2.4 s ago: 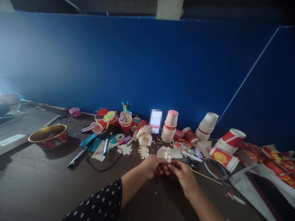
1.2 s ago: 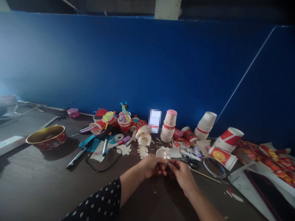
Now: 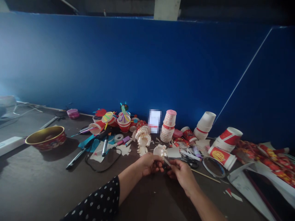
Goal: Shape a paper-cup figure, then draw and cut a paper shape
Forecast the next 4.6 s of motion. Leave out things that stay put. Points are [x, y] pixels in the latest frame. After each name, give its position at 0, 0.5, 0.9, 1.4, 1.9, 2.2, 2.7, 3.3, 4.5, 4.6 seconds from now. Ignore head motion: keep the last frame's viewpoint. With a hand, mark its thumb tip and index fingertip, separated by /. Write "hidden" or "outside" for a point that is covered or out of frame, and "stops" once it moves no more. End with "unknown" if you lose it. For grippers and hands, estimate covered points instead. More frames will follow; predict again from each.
right hand: [169, 164]/[167, 162] [168, 163]/[168, 166] [168, 162]/[169, 167] [168, 163]/[168, 167] [169, 162]/[169, 169] [168, 162]/[168, 166] [169, 164]/[168, 164] [169, 165]/[168, 164] [168, 163]/[169, 167] [168, 163]/[169, 168]

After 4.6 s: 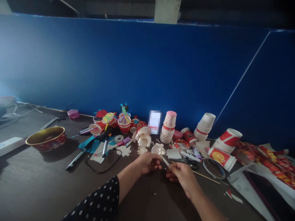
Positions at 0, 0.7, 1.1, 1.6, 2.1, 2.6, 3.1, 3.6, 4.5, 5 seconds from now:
white cut paper-cup piece with curled strips: [158, 150] [159, 150] [159, 151] [159, 151] [159, 152] [159, 151] [163, 149] [163, 154] [161, 151] [161, 150]

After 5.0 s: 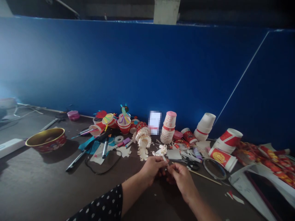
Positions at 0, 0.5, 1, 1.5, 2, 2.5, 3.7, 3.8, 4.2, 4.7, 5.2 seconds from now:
left hand: [169, 162]/[169, 164] [170, 163]/[171, 164] [171, 163]/[168, 168] [170, 163]/[167, 167] [169, 165]/[168, 165] [169, 165]/[165, 166] [169, 165]/[167, 162] [168, 164]/[167, 161] [168, 164]/[167, 164] [171, 168]/[169, 162] [170, 164]/[167, 164]
right hand: [167, 165]/[169, 172] [168, 164]/[170, 172] [168, 164]/[171, 173] [168, 166]/[172, 172] [167, 167]/[172, 171] [167, 167]/[167, 171] [166, 168]/[167, 168] [167, 166]/[167, 168] stops

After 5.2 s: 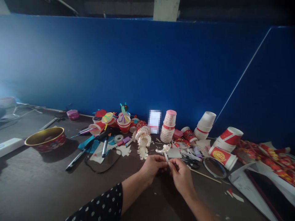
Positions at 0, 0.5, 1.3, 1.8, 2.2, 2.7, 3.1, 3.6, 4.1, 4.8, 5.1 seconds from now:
white cut paper-cup piece with curled strips: [165, 149] [168, 148] [168, 150] [168, 151] [167, 152] [168, 153] [170, 151] [168, 149] [169, 150] [172, 153] [172, 153]
left hand: [171, 163]/[167, 163] [171, 164]/[171, 162] [168, 160]/[168, 164] [168, 158]/[167, 165] [167, 158]/[166, 165] [169, 157]/[167, 167] [172, 160]/[171, 164] [172, 162]/[172, 163] [169, 157]/[168, 163] stops
right hand: [170, 162]/[169, 165] [170, 162]/[169, 167] [169, 161]/[167, 162] [169, 162]/[166, 159] [168, 162]/[164, 160] [168, 162]/[165, 166] [170, 160]/[171, 165] [171, 160]/[170, 168] [169, 159]/[167, 167] [169, 161]/[166, 161] [170, 161]/[167, 164]

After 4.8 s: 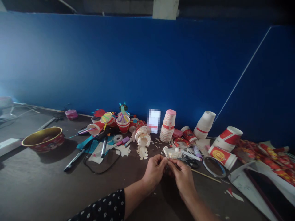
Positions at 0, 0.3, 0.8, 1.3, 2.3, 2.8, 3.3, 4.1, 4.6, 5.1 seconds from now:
white cut paper-cup piece with curled strips: [171, 153] [171, 153] [170, 153] [169, 152] [164, 153] [165, 155] [165, 154] [166, 155] [164, 153] [165, 153]
left hand: [168, 157]/[167, 164] [169, 156]/[167, 165] [168, 156]/[166, 165] [163, 152]/[167, 163] [168, 159]/[167, 163] stops
right hand: [168, 161]/[166, 160] [169, 161]/[167, 163] [168, 161]/[166, 160] [169, 161]/[168, 163] [168, 160]/[167, 164] [168, 163]/[169, 163] [168, 160]/[167, 164] [169, 164]/[168, 164] [167, 160]/[167, 164] [168, 161]/[168, 166]

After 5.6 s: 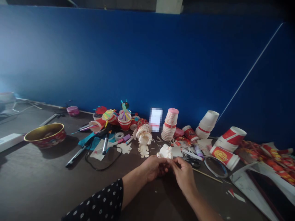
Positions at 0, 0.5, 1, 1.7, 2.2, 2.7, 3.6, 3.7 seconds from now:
right hand: [169, 160]/[170, 168] [167, 161]/[167, 164] [169, 159]/[169, 162] [170, 159]/[169, 161] [170, 158]/[170, 161] [169, 159]/[168, 160] [170, 158]/[171, 164] [170, 159]/[170, 162]

